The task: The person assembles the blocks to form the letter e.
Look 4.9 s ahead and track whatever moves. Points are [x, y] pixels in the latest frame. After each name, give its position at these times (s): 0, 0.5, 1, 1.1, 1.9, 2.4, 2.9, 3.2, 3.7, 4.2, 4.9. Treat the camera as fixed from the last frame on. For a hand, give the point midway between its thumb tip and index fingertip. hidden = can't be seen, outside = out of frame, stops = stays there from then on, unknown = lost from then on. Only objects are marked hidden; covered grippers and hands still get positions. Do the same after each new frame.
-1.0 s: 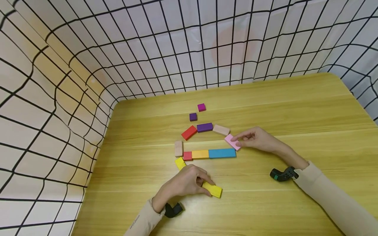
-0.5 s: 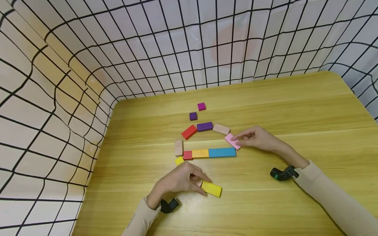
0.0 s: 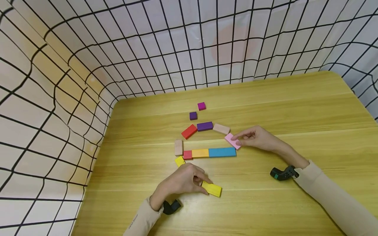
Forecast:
small purple square block: [193, 116] [193, 116] [193, 116] [193, 116] [196, 117] [194, 117] [211, 151] [227, 175] [232, 188] [230, 192] [229, 195]
left hand: [212, 189] [200, 151] [191, 113] [193, 113] [199, 116] [196, 119] [213, 152] [228, 175] [233, 188] [231, 192] [217, 148]

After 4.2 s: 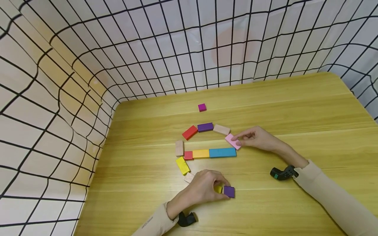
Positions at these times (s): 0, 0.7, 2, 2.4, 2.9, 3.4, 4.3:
small magenta square block: [202, 108] [202, 108] [203, 106] [217, 128] [231, 169] [242, 186] [241, 193]
left hand: [232, 192] [217, 148] [207, 108] [219, 130] [234, 170] [245, 186] [243, 194]

